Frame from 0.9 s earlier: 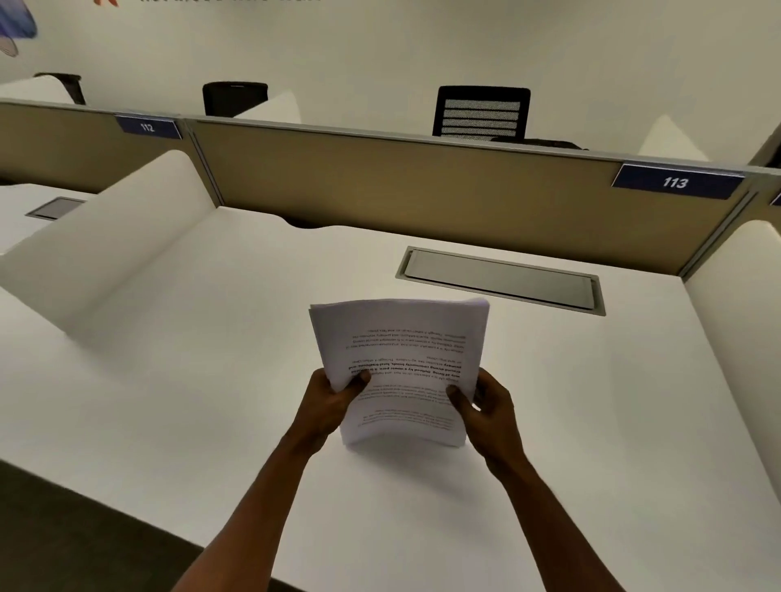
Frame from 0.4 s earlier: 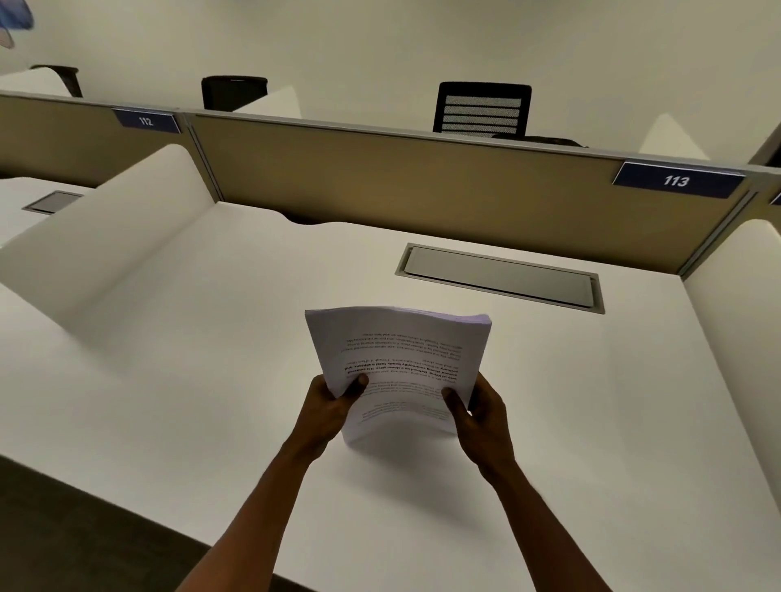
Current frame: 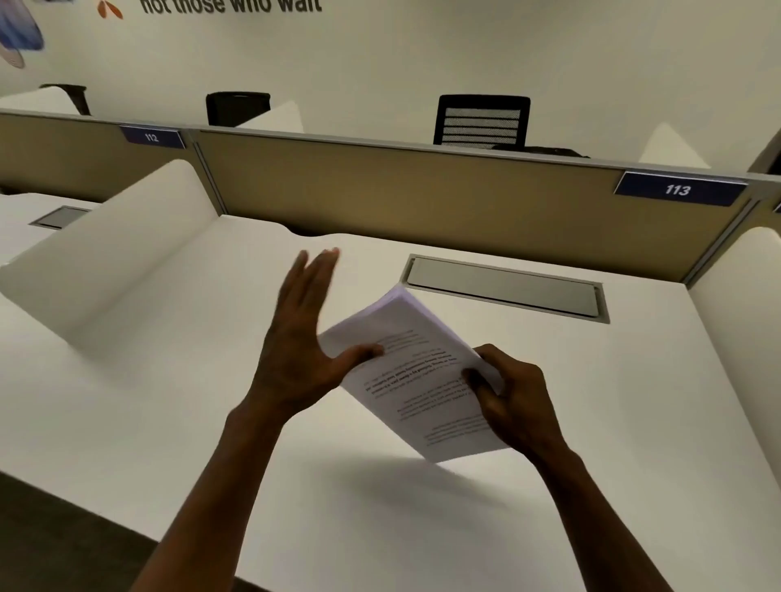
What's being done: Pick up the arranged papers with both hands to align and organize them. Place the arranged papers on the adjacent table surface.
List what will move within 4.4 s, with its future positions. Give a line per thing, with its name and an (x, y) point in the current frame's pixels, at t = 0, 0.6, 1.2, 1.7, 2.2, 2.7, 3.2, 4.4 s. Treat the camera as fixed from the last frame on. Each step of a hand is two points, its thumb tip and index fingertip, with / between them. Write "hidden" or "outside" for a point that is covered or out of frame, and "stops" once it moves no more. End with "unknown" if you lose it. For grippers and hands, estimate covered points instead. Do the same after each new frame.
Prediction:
stack of printed white papers: (415, 377) (409, 374) (408, 402) (412, 398) (373, 342) (350, 363) (212, 225) (220, 243)
left hand: (378, 341)/(332, 252) (336, 344)/(340, 342) (338, 389)/(340, 383) (345, 392)/(346, 386) (323, 377)/(325, 366) (256, 369)/(217, 391) (163, 202)/(168, 200) (203, 234)/(188, 232)
right hand: (469, 374)/(461, 368) (497, 400)/(504, 346) (462, 419)/(469, 396) (463, 419)/(473, 399) (464, 380)/(460, 359) (370, 386)/(380, 352) (244, 240)/(247, 209) (227, 242)/(257, 233)

